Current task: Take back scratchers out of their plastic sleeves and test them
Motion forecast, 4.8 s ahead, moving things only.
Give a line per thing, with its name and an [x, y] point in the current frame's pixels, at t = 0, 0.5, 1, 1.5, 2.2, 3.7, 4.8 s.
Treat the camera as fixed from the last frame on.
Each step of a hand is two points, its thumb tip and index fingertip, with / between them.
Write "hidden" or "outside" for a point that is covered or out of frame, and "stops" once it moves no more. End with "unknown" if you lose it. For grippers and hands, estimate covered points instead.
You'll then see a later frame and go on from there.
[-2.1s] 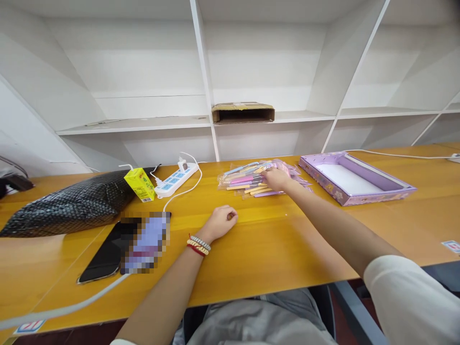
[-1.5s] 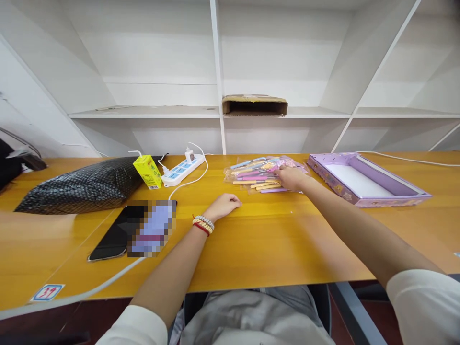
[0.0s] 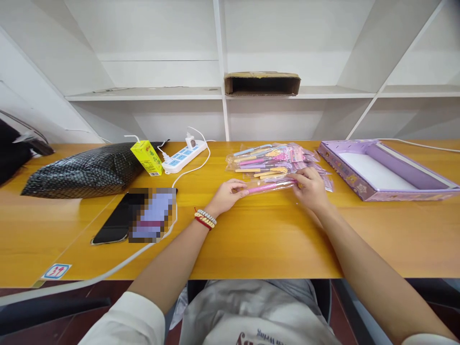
pink telescopic back scratcher: [269, 187] [269, 177] [257, 186] [260, 197] [264, 198] [268, 203] [264, 201]
clear plastic sleeve: [270, 187] [276, 176] [323, 173] [320, 153] [263, 203] [269, 236] [260, 256]
small pink label card: hidden hidden hidden hidden [293, 171] [284, 176] [271, 191]
left hand: [249, 192]/[250, 188] [241, 182]/[242, 181] [229, 181]/[230, 184] [234, 193]/[235, 194] [256, 200]/[255, 185] [256, 203]/[263, 201] [261, 203]/[262, 184]
right hand: [296, 182]/[287, 177] [305, 174]/[297, 169] [351, 164]/[347, 160] [330, 168]/[325, 161] [289, 182]/[277, 176] [284, 186]/[286, 177] [277, 187]/[278, 191]

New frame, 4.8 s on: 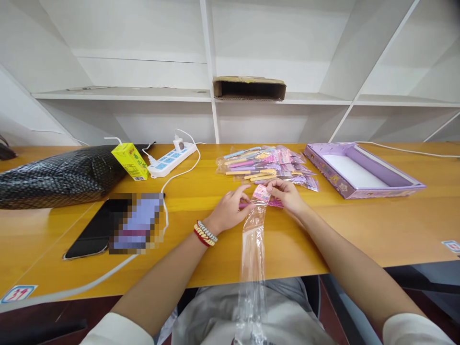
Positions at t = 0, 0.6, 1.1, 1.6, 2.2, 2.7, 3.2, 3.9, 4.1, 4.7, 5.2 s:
clear plastic sleeve: [252, 259] [236, 261] [234, 256] [233, 255] [231, 250] [238, 238] [264, 208] [349, 155] [341, 160] stops
small pink label card: [262, 194] [303, 191] [302, 172] [292, 175] [322, 178] [332, 187] stops
left hand: [252, 205]/[252, 187] [241, 201]/[245, 187] [240, 200]/[245, 188] [243, 203]/[247, 189] [241, 202]/[246, 189] [243, 190]/[240, 181] [234, 183]/[224, 174] [242, 204]/[245, 196] [242, 205]/[245, 199] [243, 207]/[247, 202] [244, 209]/[247, 206]
right hand: [267, 189]/[268, 193] [307, 188]/[309, 191] [306, 175]/[306, 177] [290, 177]/[295, 181] [324, 177]/[324, 181] [282, 183]/[282, 187] [261, 207]/[259, 205] [344, 153]/[350, 158] [342, 166]/[356, 166] [325, 173]/[332, 174] [323, 180]/[329, 177]

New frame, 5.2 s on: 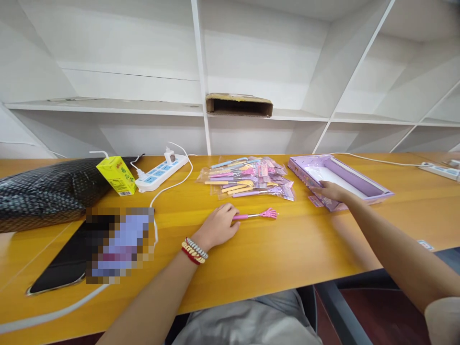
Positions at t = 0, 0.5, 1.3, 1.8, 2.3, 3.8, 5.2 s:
pink telescopic back scratcher: [251, 217] [252, 216] [247, 215] [249, 190] [259, 203] [255, 199] [269, 207]
left hand: [238, 222]/[241, 218] [239, 223]/[241, 218] [235, 218]/[235, 216] [235, 203]/[236, 202] [241, 212]/[245, 210] [254, 213]/[244, 211] [271, 221]/[251, 229]
right hand: [311, 189]/[316, 186] [310, 194]/[310, 189] [252, 219]/[250, 212] [262, 195]/[265, 188] unknown

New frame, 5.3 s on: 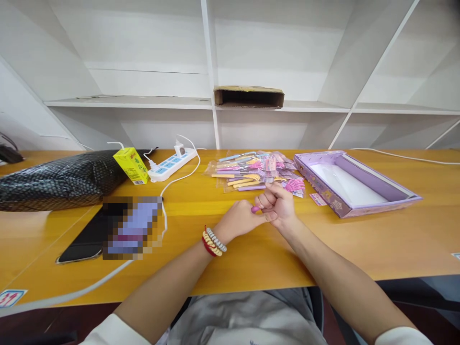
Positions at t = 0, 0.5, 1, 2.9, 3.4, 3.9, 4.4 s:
pink telescopic back scratcher: [270, 199] [266, 187] [280, 181] [258, 176] [248, 187] [249, 169] [247, 172]
left hand: [274, 216]/[252, 222] [248, 197]/[235, 200] [199, 178]/[194, 187] [206, 174]/[205, 182] [233, 188]/[231, 189] [171, 167]/[164, 173] [144, 167]/[151, 168]
right hand: [267, 183]/[279, 198] [312, 159]/[300, 181] [397, 167]/[397, 176] [318, 169]/[311, 167] [272, 188]/[269, 189] [341, 161]/[338, 172] [360, 166]/[364, 165]

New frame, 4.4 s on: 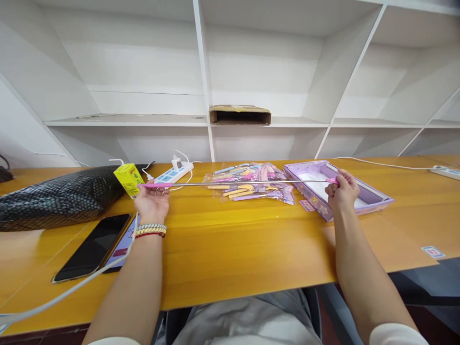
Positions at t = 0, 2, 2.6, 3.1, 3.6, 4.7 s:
pink telescopic back scratcher: [241, 183] [255, 188] [251, 198] [244, 184] [246, 187] [262, 199]
left hand: [145, 182]/[152, 183] [156, 186]/[162, 185] [236, 203]/[235, 202] unknown

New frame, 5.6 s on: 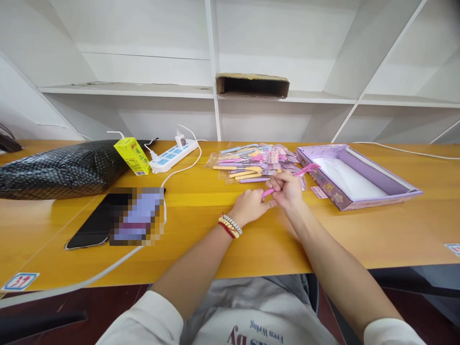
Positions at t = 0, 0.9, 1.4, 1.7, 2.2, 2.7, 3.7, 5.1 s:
pink telescopic back scratcher: [283, 184] [291, 183] [290, 183] [290, 182] [298, 178] [302, 177] [301, 173] [309, 172]
left hand: [278, 201]/[266, 200] [280, 196]/[266, 200] [282, 204]/[268, 200] [276, 202]/[269, 196] [284, 199]/[268, 195] [293, 204]/[275, 209] [266, 194]/[265, 197] [280, 198]/[266, 194]
right hand: [274, 174]/[290, 182] [279, 174]/[296, 184] [281, 173]/[296, 181] [278, 174]/[294, 181] [284, 172]/[302, 180] [291, 167]/[311, 176] [281, 170]/[288, 183] [282, 169]/[294, 181]

